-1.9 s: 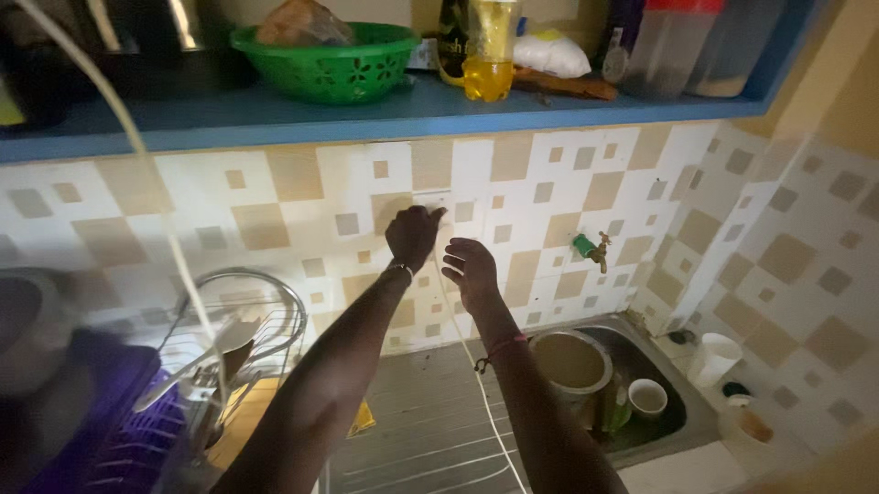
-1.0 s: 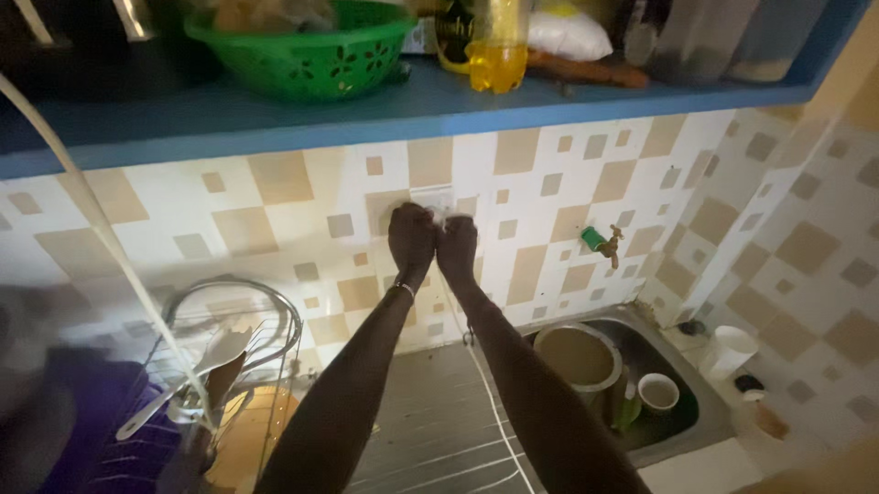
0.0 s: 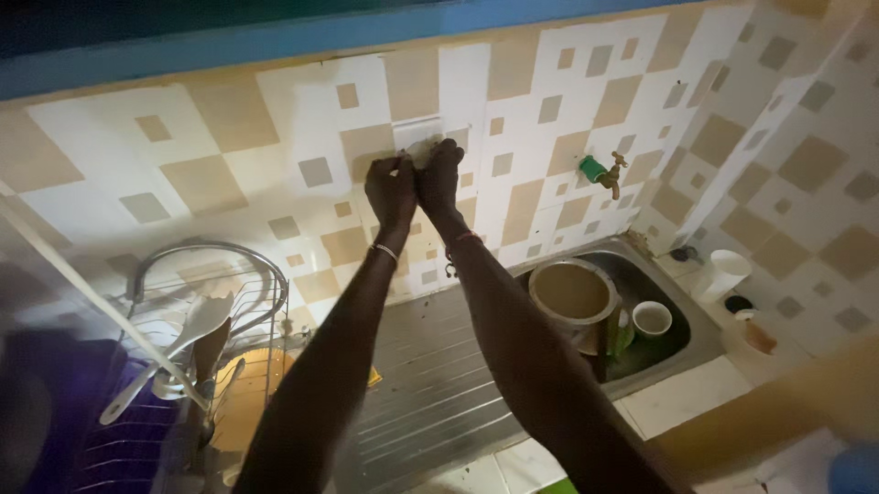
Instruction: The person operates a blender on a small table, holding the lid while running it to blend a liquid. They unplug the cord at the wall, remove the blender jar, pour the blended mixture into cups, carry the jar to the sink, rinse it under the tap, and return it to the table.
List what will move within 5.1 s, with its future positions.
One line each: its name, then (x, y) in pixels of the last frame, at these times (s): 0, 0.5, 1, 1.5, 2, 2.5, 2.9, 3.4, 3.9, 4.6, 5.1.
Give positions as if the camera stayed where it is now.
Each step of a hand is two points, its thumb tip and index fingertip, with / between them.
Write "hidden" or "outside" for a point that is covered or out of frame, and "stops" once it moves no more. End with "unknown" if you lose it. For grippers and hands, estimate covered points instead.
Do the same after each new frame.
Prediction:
white power plug with cord: (423, 152) (425, 186) (609, 278) outside outside outside outside outside outside outside outside
left hand: (403, 154)/(401, 162) (410, 176)/(408, 178) (518, 269)/(551, 288) outside outside outside outside outside outside outside unknown
right hand: (405, 157)/(433, 148) (414, 179)/(441, 181) (599, 234)/(578, 229) outside outside outside outside outside outside outside unknown

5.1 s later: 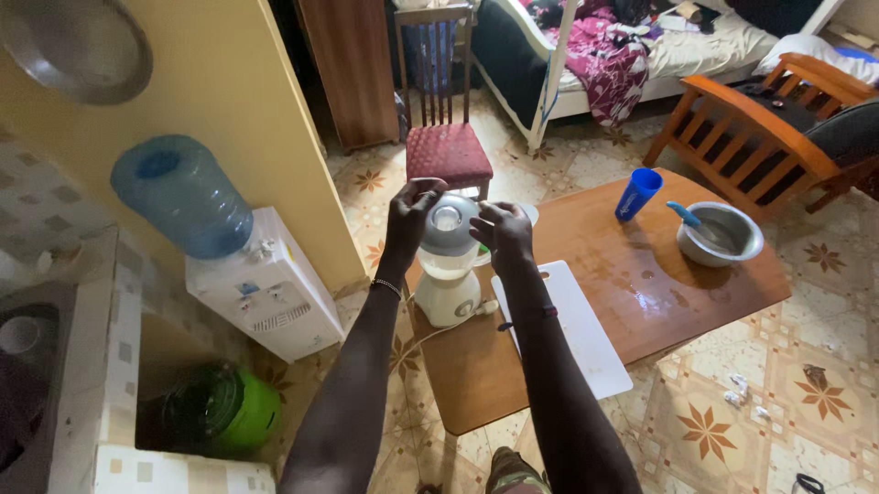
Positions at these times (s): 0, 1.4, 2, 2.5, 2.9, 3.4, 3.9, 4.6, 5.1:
clear blender jar: (448, 250) (473, 246) (512, 207) (599, 204) (614, 195) (608, 199) (619, 184) stops
grey blender lid: (448, 221) (467, 220) (504, 178) (582, 188) (587, 194) (575, 206) (577, 192) (588, 195) (586, 197)
left hand: (436, 189)/(441, 187) (484, 264)/(469, 207) (525, 224)/(517, 165) (584, 199)/(553, 164) (590, 201)/(559, 178) (567, 211)/(542, 197) (579, 222)/(556, 182) (597, 228)/(577, 179) (590, 234)/(573, 183)
right hand: (487, 206)/(487, 209) (488, 247)/(484, 213) (529, 209)/(530, 179) (614, 206)/(618, 184) (620, 204)/(615, 194) (606, 203)/(606, 187) (591, 223)/(592, 176) (603, 226)/(604, 182) (609, 218)/(605, 180)

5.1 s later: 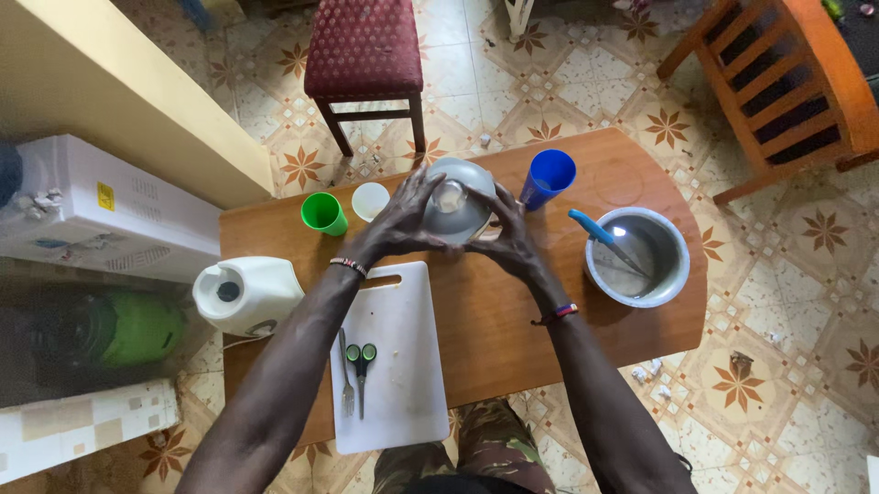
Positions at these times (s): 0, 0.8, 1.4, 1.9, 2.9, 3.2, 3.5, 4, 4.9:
clear blender jar: (452, 221) (452, 221) (452, 221) (452, 221) (452, 221) (456, 200) (453, 194) (417, 199) (284, 182)
grey blender lid: (452, 198) (407, 180) (318, 251) (312, 336) (237, 376) stops
left hand: (446, 252)/(442, 172) (357, 197)/(351, 168) (240, 313)/(229, 291) (242, 399)/(236, 385) (448, 209)/(465, 213) (471, 225)/(466, 246) (426, 221)/(425, 237) (379, 219)/(380, 234) (270, 191)/(256, 195)
right hand: (457, 248)/(468, 188) (424, 241)/(443, 156) (335, 301)/(338, 252) (321, 365)/(318, 344) (536, 190)/(539, 184) (482, 226)/(479, 221) (451, 241)/(437, 241) (464, 207)/(458, 214) (356, 175)/(347, 168)

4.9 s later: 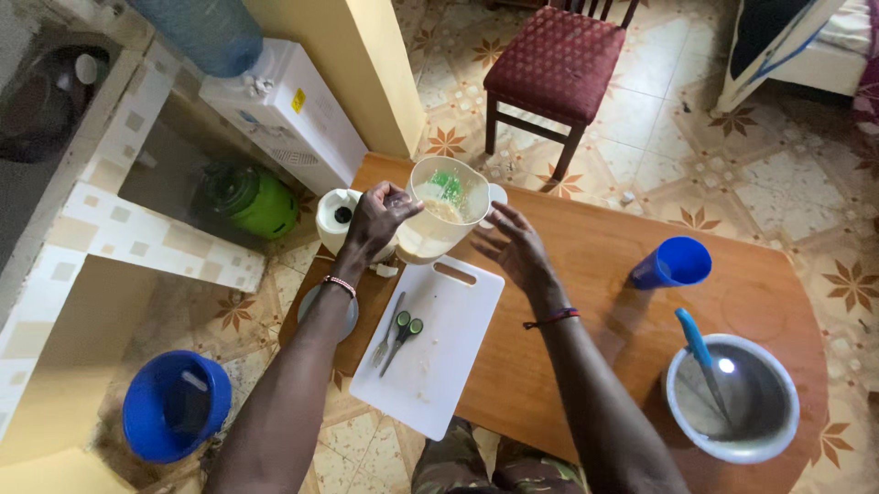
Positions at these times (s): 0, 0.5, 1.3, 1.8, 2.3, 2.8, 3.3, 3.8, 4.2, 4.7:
clear blender jar: (439, 209) (395, 189) (389, 208) (390, 207) (392, 202) (397, 192) (399, 186) stops
left hand: (420, 205)/(406, 202) (355, 193)/(359, 171) (378, 183)/(384, 169) (382, 178)/(389, 166) (384, 171)/(396, 159) (393, 158)/(404, 149) (396, 152)/(410, 144) stops
right hand: (497, 217)/(490, 204) (438, 211)/(442, 194) (438, 226)/(442, 219) (440, 223)/(440, 219) (442, 224)/(439, 220) (442, 221)/(441, 217) (442, 218)/(439, 214) stops

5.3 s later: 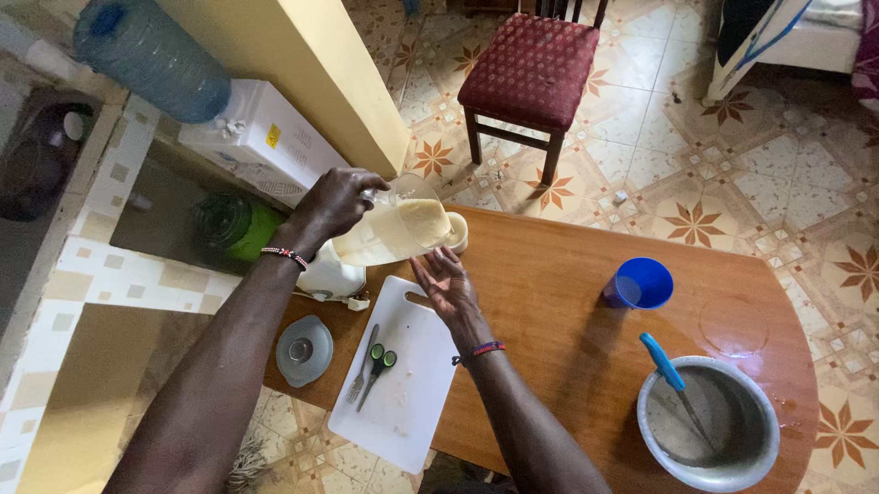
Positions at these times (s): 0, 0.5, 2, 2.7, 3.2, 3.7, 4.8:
clear blender jar: (391, 226) (397, 216) (333, 216) (324, 208) (320, 205) stops
left hand: (373, 196)/(387, 187) (357, 197)/(369, 181) (318, 178)/(335, 182) (328, 177)/(343, 180) (330, 176)/(347, 180) stops
right hand: (438, 253)/(440, 246) (432, 257)/(439, 244) (377, 251)/(383, 246) (371, 251)/(379, 245) (370, 248)/(377, 240) stops

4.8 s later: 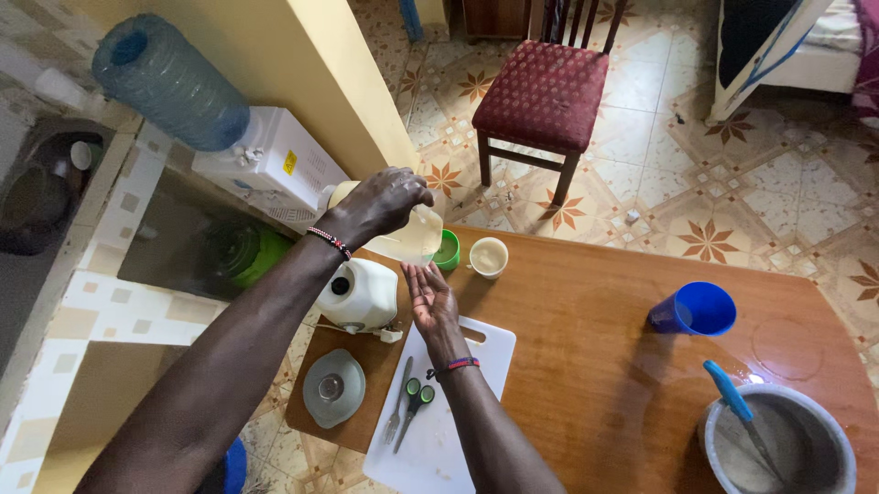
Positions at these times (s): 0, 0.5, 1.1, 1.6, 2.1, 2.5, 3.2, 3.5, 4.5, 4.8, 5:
clear blender jar: (389, 225) (389, 225) (386, 220) (386, 210) (391, 205) (392, 201) (403, 204) (407, 204) (401, 211) (412, 211) (419, 216)
left hand: (407, 198)/(425, 204) (405, 197)/(424, 203) (408, 199)/(427, 206) (429, 212)/(441, 215) (453, 218)/(451, 220) (461, 227)/(463, 223) (479, 240)/(478, 237) (481, 245)/(480, 246) (472, 235)/(473, 233) (487, 239)/(484, 240) (491, 252)/(490, 252)

